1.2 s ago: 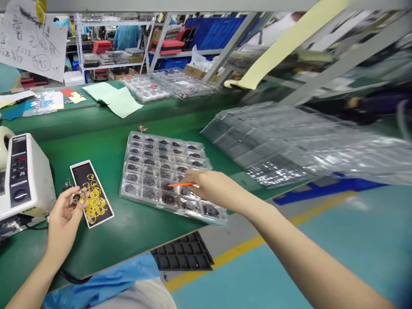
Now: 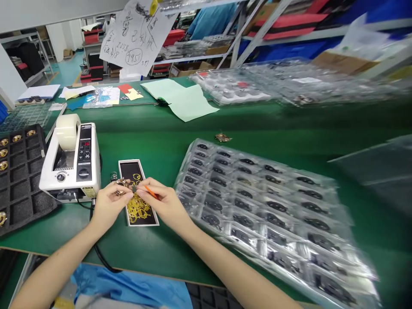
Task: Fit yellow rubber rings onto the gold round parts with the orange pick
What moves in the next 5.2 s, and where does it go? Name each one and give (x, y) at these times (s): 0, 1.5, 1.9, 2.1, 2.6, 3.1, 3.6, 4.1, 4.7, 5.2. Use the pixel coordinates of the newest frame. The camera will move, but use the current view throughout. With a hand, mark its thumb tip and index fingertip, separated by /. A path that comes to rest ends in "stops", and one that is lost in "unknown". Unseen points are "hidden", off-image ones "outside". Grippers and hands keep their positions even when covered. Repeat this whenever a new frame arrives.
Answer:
orange pick: (150, 191) (157, 191) (144, 195) (148, 189) (160, 232) (154, 213) (156, 217) (154, 214) (157, 213) (160, 206)
gold round watch case: (124, 186) (139, 193) (135, 192) (135, 193) (131, 197) (135, 201) (136, 203) (136, 202) (133, 202) (134, 198)
round metal case back: (136, 189) (139, 193) (135, 192) (135, 193) (131, 197) hidden hidden hidden hidden hidden
left hand: (136, 194)/(132, 195) (145, 200)/(145, 183) (143, 192)/(139, 186) (141, 192)/(138, 188) (138, 195)/(136, 198) (145, 198)/(138, 192) (144, 202)/(141, 194) (144, 201)/(139, 194) (145, 204)/(132, 205) (146, 199)/(136, 203)
right hand: (135, 190)/(135, 199) (144, 191)/(145, 198) (142, 192)/(143, 195) (140, 191)/(141, 193) (144, 207)/(141, 207) (145, 197)/(138, 196) (144, 201)/(138, 203) (145, 198)/(139, 200) (141, 202)/(148, 215) (141, 198)/(154, 215)

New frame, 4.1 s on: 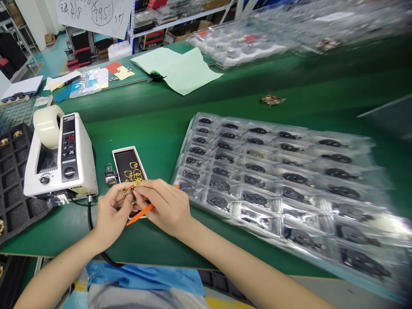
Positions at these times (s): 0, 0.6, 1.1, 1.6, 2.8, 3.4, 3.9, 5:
orange pick: (150, 208) (152, 206) (155, 199) (156, 193) (156, 180) (151, 185) (151, 190) (156, 195)
gold round watch case: (130, 197) (127, 198) (127, 194) (130, 196) (139, 190) (139, 206) (140, 210) (145, 217)
round metal case back: hidden hidden hidden hidden (136, 186) (135, 200) (137, 205) (142, 211)
left hand: (139, 196)/(133, 188) (140, 198)/(126, 200) (139, 193)/(130, 198) (126, 195)/(138, 181) (83, 203)/(87, 211) (128, 205)/(124, 223) (133, 201)/(131, 217) (135, 202)/(142, 201)
right hand: (140, 192)/(133, 195) (135, 196)/(144, 209) (134, 193)/(150, 209) (134, 188)/(141, 200) (144, 188)/(148, 191) (146, 201)/(145, 202) (146, 204)/(144, 207) (149, 206)/(144, 208)

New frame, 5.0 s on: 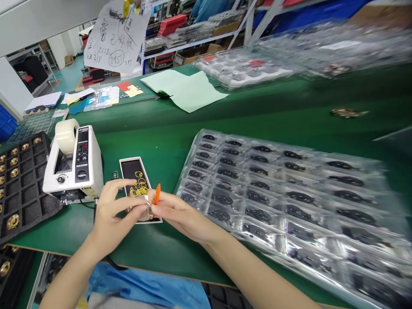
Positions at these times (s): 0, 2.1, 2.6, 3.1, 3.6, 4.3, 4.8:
orange pick: (157, 197) (195, 175) (180, 193) (174, 206) (164, 230) (158, 224) (190, 205)
gold round watch case: (145, 209) (189, 131) stops
gold round watch case: (13, 221) (50, 223) (129, 184) (130, 189) (129, 187) (134, 194) (133, 203)
yellow rubber ring: hidden hidden hidden (133, 192) (130, 189) (135, 195) (134, 204)
left hand: (139, 204)/(145, 203) (72, 223)/(72, 226) (130, 184)/(129, 174) (132, 193)/(132, 178) (130, 190)/(131, 177) (136, 195)/(138, 184) (144, 205)/(140, 199)
right hand: (150, 205)/(146, 210) (183, 169)/(179, 184) (170, 189)/(158, 193) (157, 204)/(144, 205) (154, 222)/(137, 220) (150, 214)/(138, 209) (170, 197)/(160, 193)

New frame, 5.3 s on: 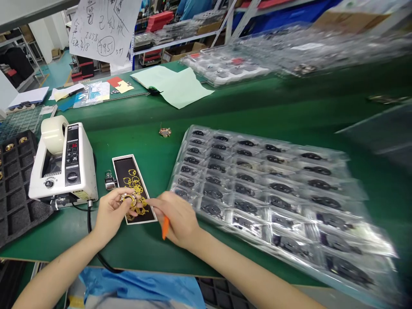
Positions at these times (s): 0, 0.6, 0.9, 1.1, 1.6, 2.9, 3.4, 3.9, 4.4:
orange pick: (165, 227) (150, 209) (165, 209) (155, 204) (282, 166) (148, 183) (145, 188) (140, 188) (160, 223)
gold round watch case: (131, 200) (139, 208) (123, 189) (122, 191) (120, 191) (127, 191) (128, 191) (125, 191) (124, 192)
left hand: (137, 199)/(135, 192) (141, 212)/(148, 191) (125, 193)/(128, 182) (126, 191)/(126, 184) (128, 193)/(120, 182) (134, 197)/(130, 183) (134, 197)/(132, 183) (131, 191)/(127, 187) (131, 192)/(128, 196)
right hand: (156, 206)/(143, 203) (145, 198)/(143, 204) (146, 204)/(152, 213) (146, 203)/(154, 212) (272, 173)/(271, 178) (132, 188)/(134, 196) (134, 188)/(133, 194) (130, 190)/(132, 194) (139, 200)/(133, 202)

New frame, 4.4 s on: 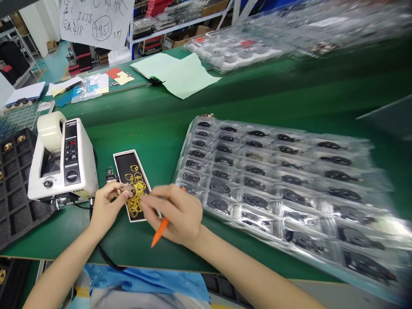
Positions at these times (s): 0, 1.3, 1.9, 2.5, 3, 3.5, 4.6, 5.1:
orange pick: (165, 223) (148, 210) (157, 201) (153, 207) (163, 203) (161, 200) (162, 195) (159, 192)
gold round watch case: (126, 190) (128, 199) (129, 205) (125, 200) (125, 193) (119, 188) (134, 193) (134, 194)
round metal case back: (126, 190) hidden (129, 205) hidden hidden hidden (134, 193) (134, 194)
left hand: (133, 190)/(129, 194) (133, 199)/(134, 190) (135, 197)/(126, 199) (137, 205)/(127, 206) (134, 192)/(131, 203) (123, 184)/(126, 189) (61, 207)/(76, 207) (77, 199)/(79, 211)
right hand: (141, 199)/(135, 202) (136, 196)/(131, 197) (141, 193)/(139, 199) (135, 200)/(149, 212) (140, 190)/(159, 209) (137, 193)/(156, 210) (140, 194)/(147, 203) (141, 196)/(145, 202)

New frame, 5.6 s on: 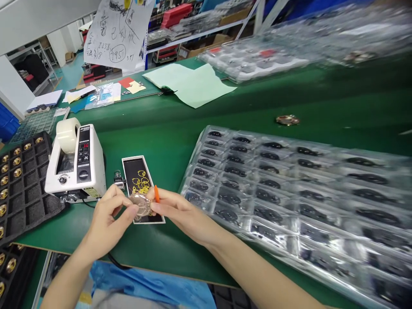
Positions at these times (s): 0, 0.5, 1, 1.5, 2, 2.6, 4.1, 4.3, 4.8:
orange pick: (157, 196) (157, 196) (157, 194) (160, 196) (158, 202) (153, 147) (149, 133) (149, 130) (152, 130)
gold round watch case: (140, 205) (140, 205) (141, 204) (141, 205) (141, 220) (146, 153) (146, 135) (148, 133) (150, 133)
gold round watch case: (1, 232) (1, 232) (1, 232) (1, 232) (1, 232) (1, 232) hidden (99, 216) (130, 193)
round metal case back: (140, 205) (140, 205) (141, 204) (141, 205) (141, 220) hidden hidden hidden hidden
left hand: (137, 205)/(136, 218) (139, 204)/(137, 217) (135, 201)/(135, 216) (123, 197)/(126, 197) (156, 222)/(157, 209) (26, 191)/(26, 190) unknown
right hand: (148, 202)/(152, 210) (150, 203)/(152, 212) (148, 201)/(152, 210) (152, 202)/(153, 208) (145, 214)/(136, 214) (147, 151)/(152, 158) (149, 139)/(150, 134) (150, 140)/(150, 135) (147, 133)/(148, 137)

